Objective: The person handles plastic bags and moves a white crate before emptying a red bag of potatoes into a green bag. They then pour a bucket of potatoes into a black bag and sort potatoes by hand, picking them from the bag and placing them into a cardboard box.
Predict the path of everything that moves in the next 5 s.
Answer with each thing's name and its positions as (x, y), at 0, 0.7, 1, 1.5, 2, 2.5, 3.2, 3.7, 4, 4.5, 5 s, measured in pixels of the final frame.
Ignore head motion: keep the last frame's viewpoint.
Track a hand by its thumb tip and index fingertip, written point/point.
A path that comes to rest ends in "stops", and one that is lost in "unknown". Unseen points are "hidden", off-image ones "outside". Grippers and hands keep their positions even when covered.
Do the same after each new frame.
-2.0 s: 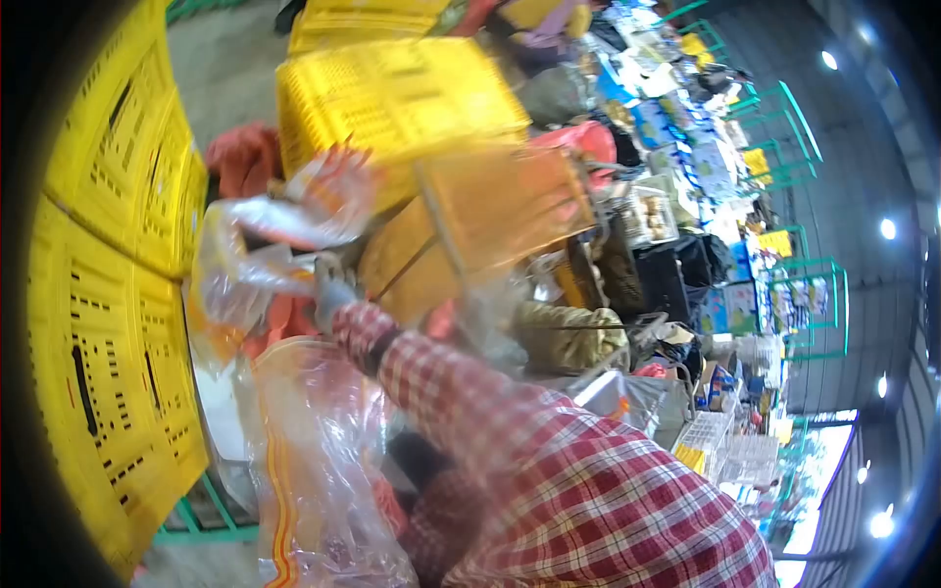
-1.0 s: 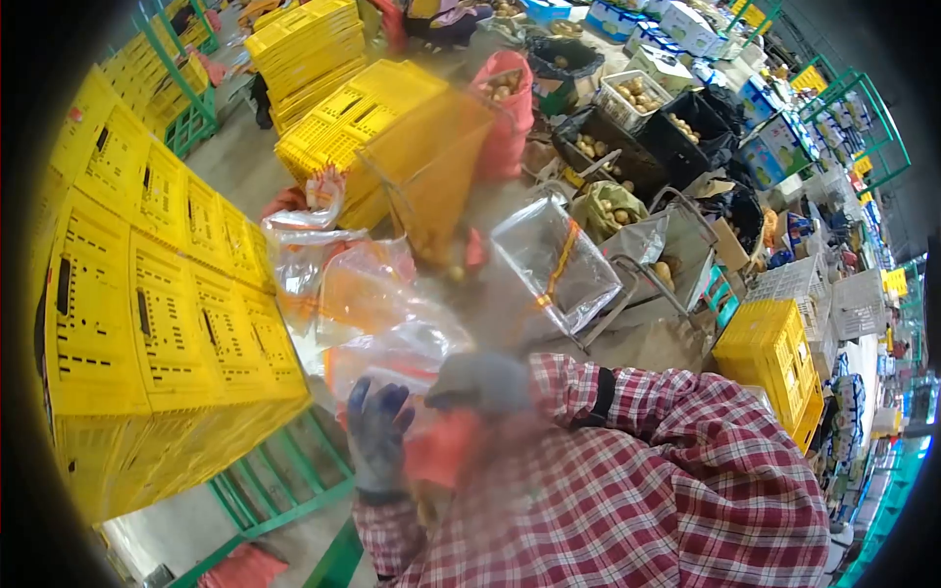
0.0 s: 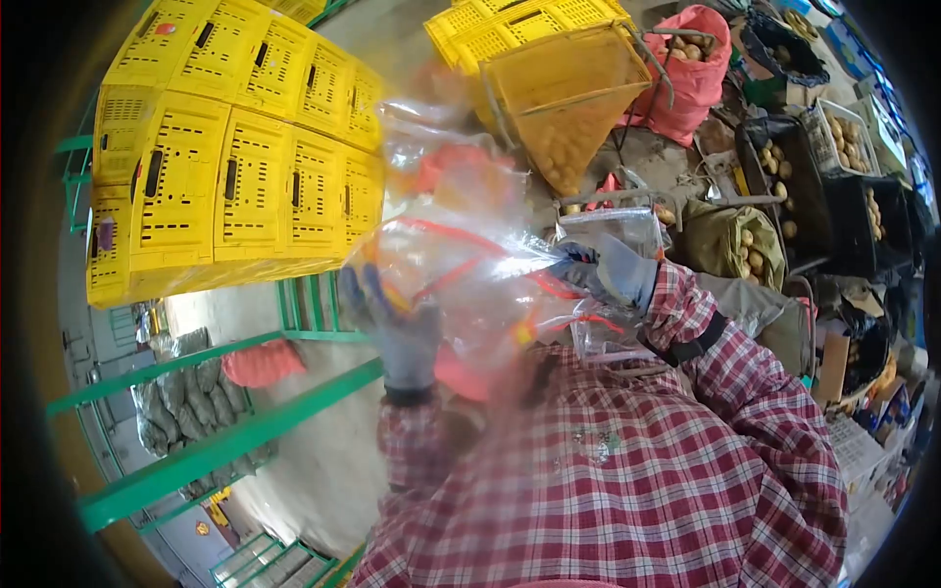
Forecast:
clear plastic bag with orange stripes: (493, 287) (463, 114) (615, 130) (720, 193) (696, 181) (691, 178) (693, 185) (699, 198) (720, 209) (697, 186) (694, 181)
clear plastic bag with orange stripes: hidden (314, 256) (287, 209) (283, 115) (408, 109) (403, 90) hidden hidden hidden hidden hidden
bundle of clear plastic bags: (426, 125) (426, 125) (426, 125) (426, 125) (449, 100) (395, 76) (460, 159) (446, 176) (433, 180) (427, 162) (447, 167)
left hand: (432, 291)/(371, 266) (277, 244)/(260, 240) (231, 190)/(224, 190) (190, 150)/(187, 142) (407, 97)/(374, 94) (333, 76)/(342, 64) (476, 200)/(478, 177) (479, 199)/(480, 186) (493, 181)/(491, 169) (436, 183)/(426, 167) (426, 191)/(421, 189)
right hand: (554, 275)/(551, 274) (614, 63)/(606, 63) (850, 131)/(852, 124) (918, 318)/(922, 324) (833, 250)/(848, 243) (803, 227)/(821, 218) (768, 222)/(784, 206) (752, 236)/(768, 216) (751, 240)/(759, 213) (749, 209)/(765, 193) (728, 190)/(743, 182)

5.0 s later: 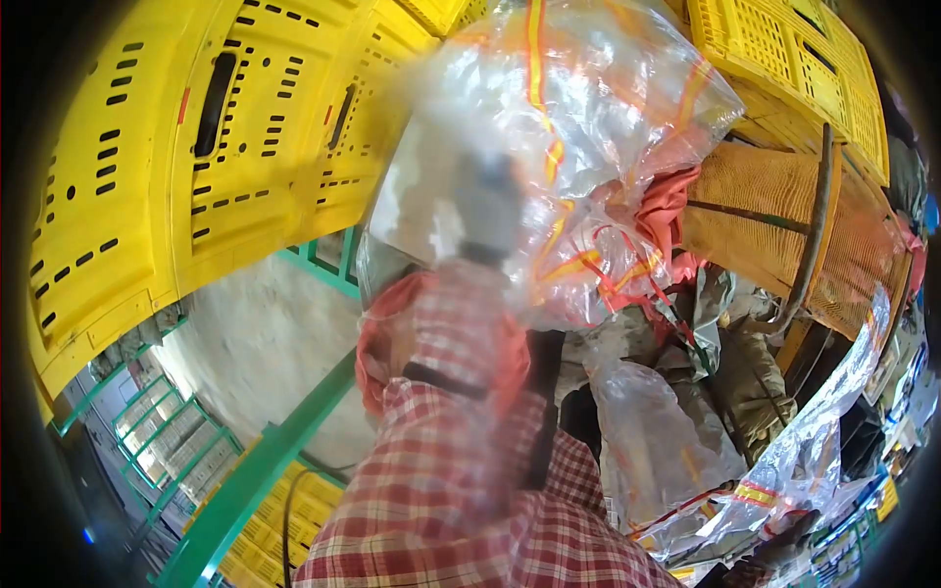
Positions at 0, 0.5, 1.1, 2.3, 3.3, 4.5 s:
clear plastic bag with orange stripes: (801, 448) (795, 472) (816, 500) hidden (835, 483) (834, 499)
bundle of clear plastic bags: (566, 147) (579, 154) (597, 137) (774, 243) stops
left hand: (514, 181)/(504, 166) (572, 233)/(570, 219) (574, 270)/(588, 245) (888, 473)/(886, 476) (833, 478)/(827, 480) (870, 452)/(893, 413)

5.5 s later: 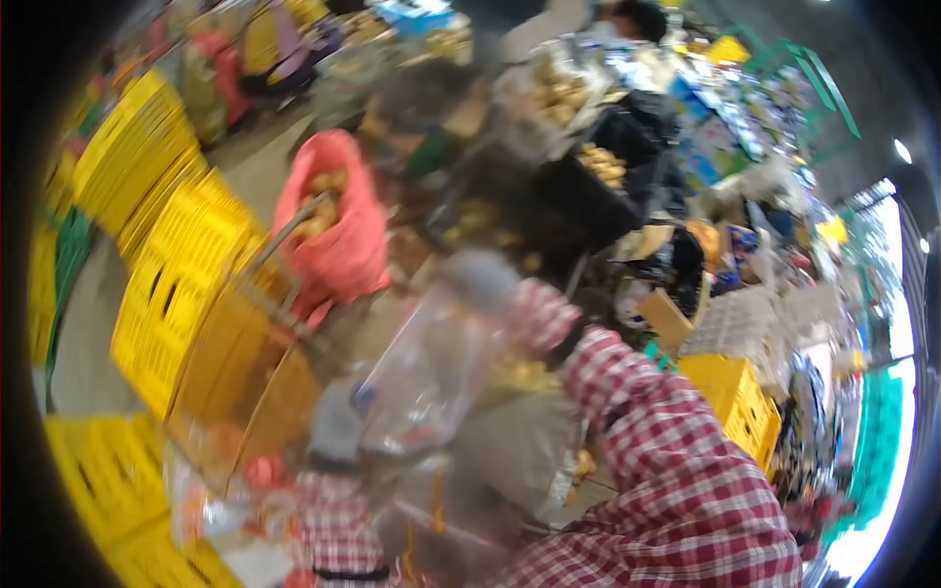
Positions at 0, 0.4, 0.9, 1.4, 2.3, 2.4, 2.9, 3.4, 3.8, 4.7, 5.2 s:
clear plastic bag with orange stripes: (426, 375) (408, 319) (343, 300) (351, 303) (307, 300) (307, 300) (328, 290) (353, 302) (371, 325) (385, 328) (384, 322)
left hand: (361, 391)/(361, 378) (318, 325)/(327, 312) (282, 293)/(286, 285) (294, 302)/(292, 290) (256, 285)/(255, 274) (253, 284)/(252, 273) (265, 290)/(254, 270) (305, 335)/(261, 303) (382, 382)/(380, 383) (394, 401)/(406, 400) (399, 406)/(395, 401)
right hand: (450, 289)/(433, 278) (434, 212)/(428, 203) (374, 201)/(377, 199) (372, 197)/(371, 198) (339, 212)/(346, 201) (341, 222)/(346, 212) (395, 237)/(391, 218) (461, 278)/(456, 257) (458, 324)/(458, 302) (458, 329)/(464, 323) (456, 319)/(466, 313)

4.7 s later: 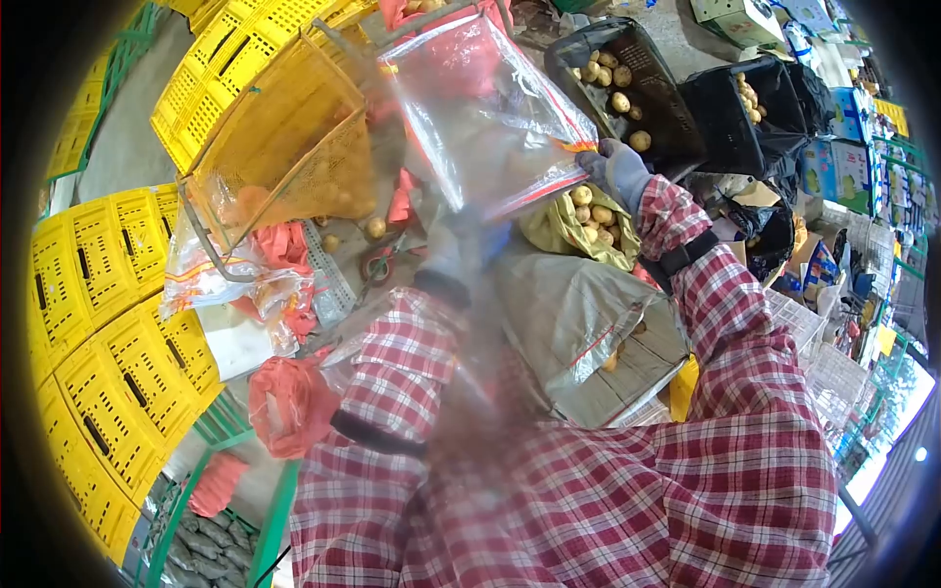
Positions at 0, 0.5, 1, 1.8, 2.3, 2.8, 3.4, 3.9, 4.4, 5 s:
clear plastic bag with orange stripes: (482, 125) (484, 118) (473, 114) (549, 5) stops
white plastic crate: hidden hidden hidden (670, 473) (670, 473) (670, 473) (670, 473) (670, 473) (700, 433) (734, 438)
left hand: (468, 202)/(482, 206) (469, 211)/(467, 204) (450, 200)/(460, 214) (413, 313)/(419, 292) (454, 417)/(450, 409) (604, 406)/(597, 402) (608, 432)/(603, 428) (672, 369)/(669, 368) (630, 388)/(621, 385) (651, 360)/(644, 356)
right hand: (577, 157)/(583, 154) (584, 142)/(595, 143) (583, 148)/(578, 133) (659, 345)/(660, 329) (575, 479)/(574, 475) (559, 478)/(557, 474) (540, 490)/(538, 488) (612, 457)/(610, 453) (683, 444)/(678, 446) (728, 458)/(721, 457)

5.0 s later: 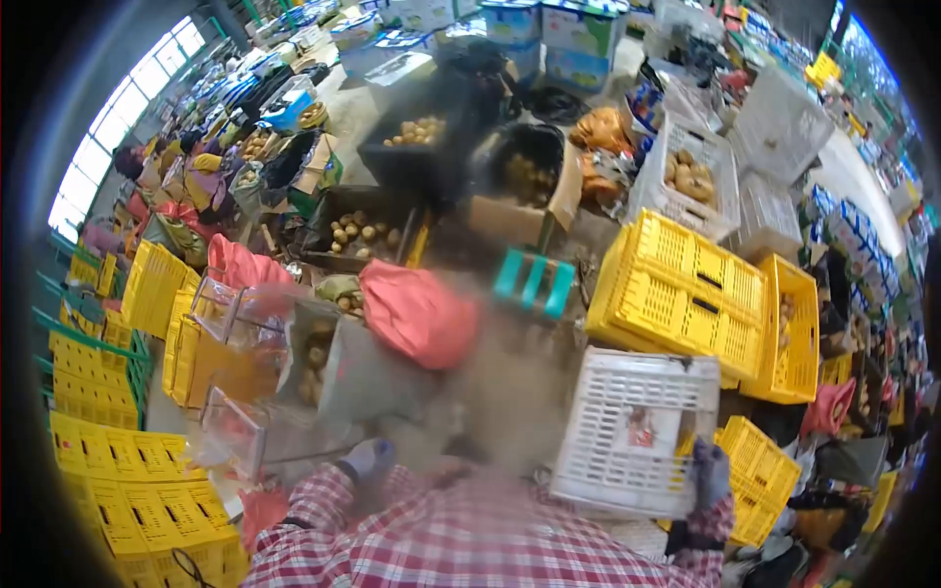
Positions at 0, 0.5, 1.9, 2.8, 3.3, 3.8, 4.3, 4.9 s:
white plastic crate: (637, 431) (653, 267) (339, 101) (308, 160) (333, 128) (355, 138) stops
small teal stool: (534, 284) (534, 284) (534, 284) (534, 284) (534, 284) (534, 283) (534, 283) (514, 330)
left hand: (392, 455)/(391, 455) (441, 306)/(451, 294) (320, 153)/(306, 177) (264, 177)/(265, 182) (299, 135)/(294, 139) (337, 153)/(336, 156) (392, 180)/(393, 182) (495, 212)/(504, 207)
right hand: (701, 442)/(695, 450) (783, 352)/(777, 357) (340, 77)/(345, 75) (332, 135)/(338, 136) (350, 108)/(356, 106) (373, 127)/(382, 127) (496, 206)/(499, 213) (537, 258)/(540, 266)

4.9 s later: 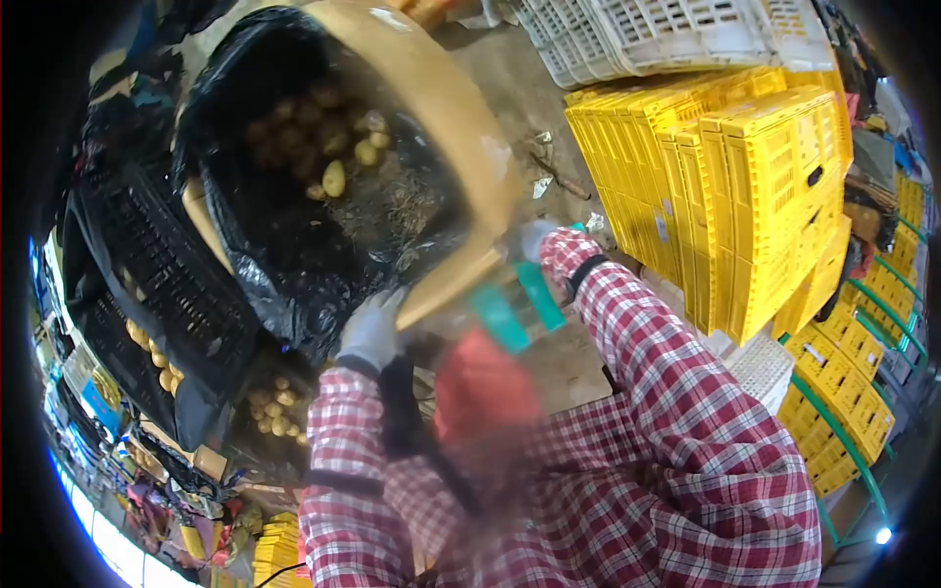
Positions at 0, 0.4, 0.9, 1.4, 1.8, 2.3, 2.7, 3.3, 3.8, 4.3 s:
small teal stool: (532, 294) (515, 327) hidden hidden hidden hidden hidden hidden hidden hidden
cardboard box with black liner: (346, 176) (327, 166) (311, 163) (313, 163) (324, 188) (324, 183) (339, 173) stops
yellow potato: hidden hidden hidden hidden hidden hidden (365, 167) (322, 192) (375, 267) (361, 298)
left hand: (407, 329)/(396, 287) (397, 328)/(391, 296) (384, 314)/(380, 294) (379, 305)/(373, 293) (404, 325)/(392, 306) (415, 316)/(405, 303) (279, 291)/(249, 283) (311, 260)/(276, 248) (337, 263)/(349, 256) (327, 305)/(337, 285)
right hand: (506, 249)/(514, 245) (476, 308)/(483, 296) (428, 332)/(417, 321) (436, 265)/(458, 244) (473, 304)/(476, 274) (498, 259)/(475, 245) (370, 162)/(367, 148) (338, 212)/(303, 172) (390, 296)/(341, 249) (387, 321)/(335, 283)

